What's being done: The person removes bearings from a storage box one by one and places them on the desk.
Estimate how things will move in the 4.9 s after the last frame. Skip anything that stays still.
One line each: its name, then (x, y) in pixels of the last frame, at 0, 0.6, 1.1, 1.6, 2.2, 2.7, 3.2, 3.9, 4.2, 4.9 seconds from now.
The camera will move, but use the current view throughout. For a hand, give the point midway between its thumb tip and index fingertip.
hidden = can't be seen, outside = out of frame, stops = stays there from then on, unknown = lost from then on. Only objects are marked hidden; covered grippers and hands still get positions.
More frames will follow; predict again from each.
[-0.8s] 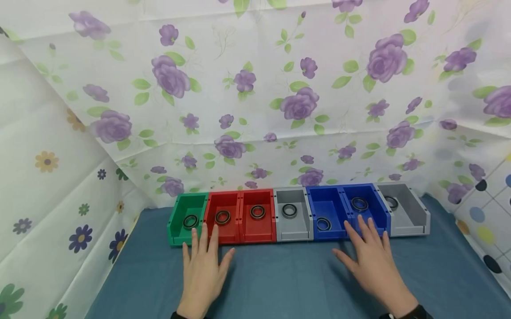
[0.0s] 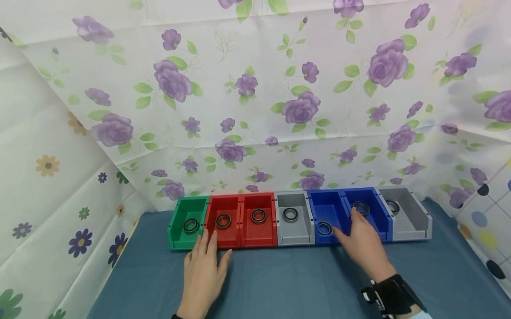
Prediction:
black and silver ring bearing: (191, 225) (191, 225) (191, 225) (191, 225) (196, 225) (196, 225) (195, 226) (183, 222) (186, 236) (198, 257)
left hand: (222, 238) (211, 234) (191, 216) (196, 218) (196, 222) (197, 222) (198, 223) (186, 216) (191, 226) (204, 248)

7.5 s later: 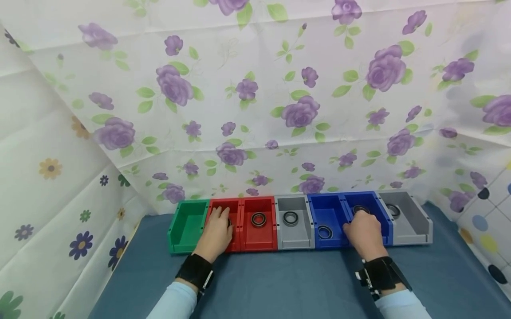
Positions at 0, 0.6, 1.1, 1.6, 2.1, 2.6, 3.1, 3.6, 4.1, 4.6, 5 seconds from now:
black and silver ring bearing: hidden hidden hidden (230, 227) (230, 229) (219, 228) (216, 230) (222, 251) (226, 265) stops
left hand: (228, 215) (230, 219) (231, 226) (229, 230) (229, 230) (222, 222) (220, 226) (226, 245) (229, 260) (228, 265) (229, 265)

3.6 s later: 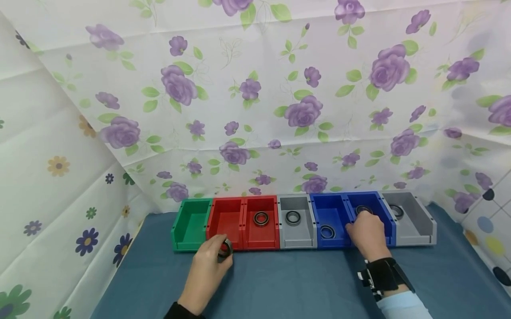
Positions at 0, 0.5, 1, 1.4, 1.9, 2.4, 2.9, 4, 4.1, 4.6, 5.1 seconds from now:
black and silver ring bearing: (224, 249) (228, 263) stops
left hand: (228, 243) (232, 258) (231, 263) (232, 264) (232, 265) (239, 239) (254, 214) (268, 213) (268, 214) (268, 218) (267, 223)

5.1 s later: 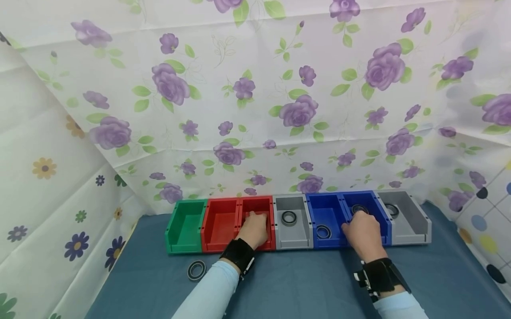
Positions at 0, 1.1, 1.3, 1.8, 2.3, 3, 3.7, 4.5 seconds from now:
black and silver ring bearing: hidden (261, 209) (255, 206) (246, 210) (248, 230) (255, 257) (255, 266) (254, 267)
left hand: (263, 224) (261, 208) (257, 205) (249, 207) (252, 227) (256, 253) (255, 264) (254, 266)

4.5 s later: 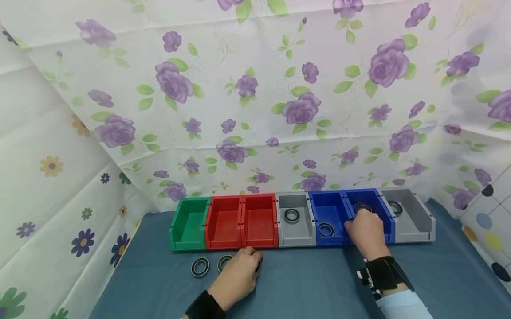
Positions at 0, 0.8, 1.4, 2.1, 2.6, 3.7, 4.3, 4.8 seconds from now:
black and silver ring bearing: (291, 214) (291, 214) (291, 214) hidden hidden (309, 222) (297, 208) (290, 210)
left hand: (257, 264) (279, 229) (297, 209) (299, 212) (300, 216) (298, 220) (301, 214) (291, 207)

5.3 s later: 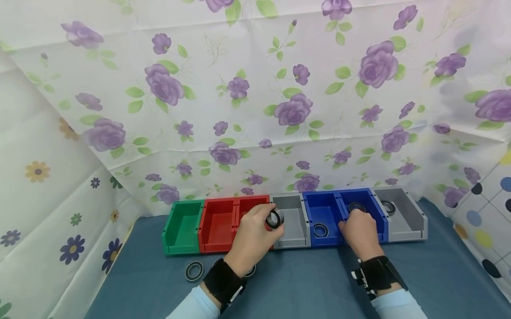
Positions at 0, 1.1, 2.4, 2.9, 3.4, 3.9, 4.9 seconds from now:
black and silver ring bearing: (274, 219) (275, 261) (274, 268) stops
left hand: (277, 215) (276, 258) (274, 268) (276, 237) (272, 212) (272, 222) (272, 223)
right hand: (338, 223) (338, 223) (338, 223) (339, 222) (338, 223) (339, 223) (319, 211)

